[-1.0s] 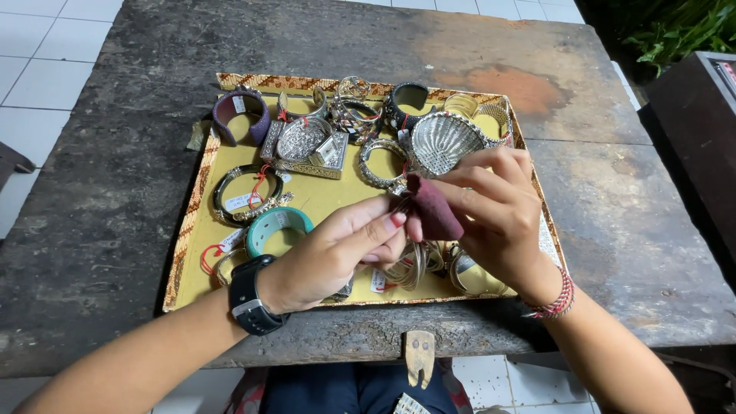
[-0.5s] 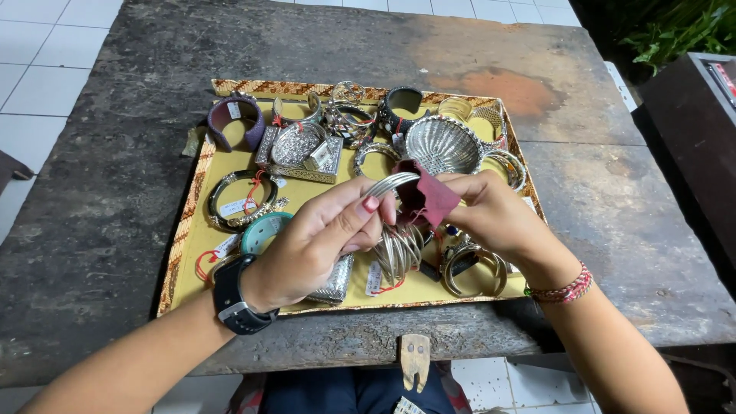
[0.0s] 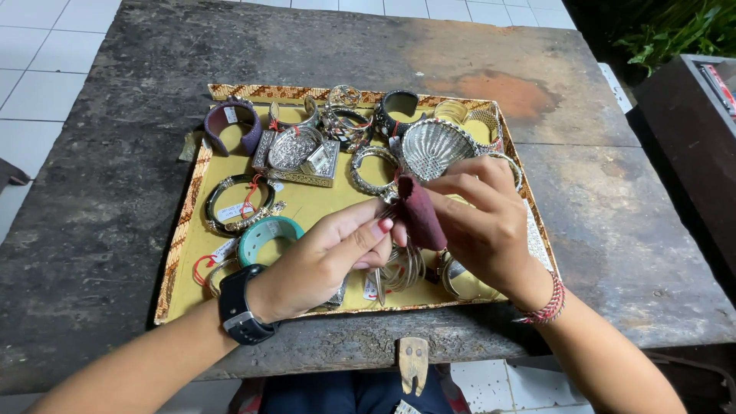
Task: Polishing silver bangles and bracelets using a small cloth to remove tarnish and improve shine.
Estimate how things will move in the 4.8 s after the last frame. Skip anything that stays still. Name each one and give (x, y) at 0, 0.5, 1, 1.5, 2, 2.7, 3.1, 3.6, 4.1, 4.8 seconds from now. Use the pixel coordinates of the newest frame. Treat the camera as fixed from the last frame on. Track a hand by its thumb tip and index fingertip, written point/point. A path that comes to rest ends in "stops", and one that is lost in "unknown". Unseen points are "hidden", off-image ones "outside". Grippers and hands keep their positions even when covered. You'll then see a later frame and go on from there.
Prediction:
bunch of thin silver bangles: (398, 247) (391, 232) (399, 245) (391, 226) (395, 242) (390, 236) (394, 232) (393, 242) (394, 233) (397, 229)
maroon polishing cloth: (421, 213) (424, 201) (425, 199) (428, 189) (420, 221) (418, 225) (420, 204) (403, 240) (423, 203) (427, 200)
left hand: (384, 227)/(401, 246) (368, 203)/(387, 225) (381, 217)/(397, 237) (369, 201)/(387, 225) (395, 240)/(420, 249) (395, 248)/(419, 247) (384, 230)/(411, 232) (396, 248)/(418, 249) (379, 223)/(408, 224) (374, 209)/(402, 213)
right hand: (427, 213)/(416, 195) (414, 215)/(409, 225) (429, 197)/(425, 187) (420, 200)/(422, 210) (424, 224)/(413, 192) (427, 215)/(407, 192) (417, 207)/(410, 204) (420, 233)/(392, 204) (415, 204)/(426, 221) (429, 191)/(423, 194)

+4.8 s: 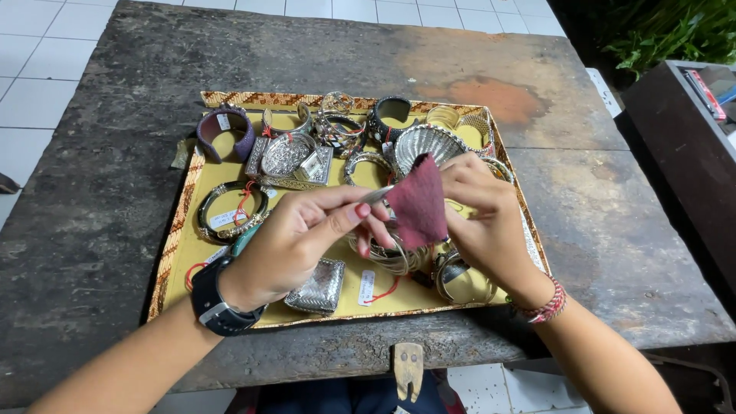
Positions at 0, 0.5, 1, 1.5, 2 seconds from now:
bunch of thin silver bangles: (389, 233) (377, 213) (384, 223) (392, 238) (390, 250)
maroon polishing cloth: (419, 204) (422, 189) (455, 162) (433, 187) (435, 206)
left hand: (366, 213)/(394, 217) (344, 187)/(367, 187) (357, 202)/(383, 204) (374, 220)/(399, 227) (376, 227)/(392, 233)
right hand: (421, 195)/(415, 199) (404, 207)/(407, 200) (454, 167)/(457, 129) (433, 200)/(401, 172) (439, 203)/(410, 204)

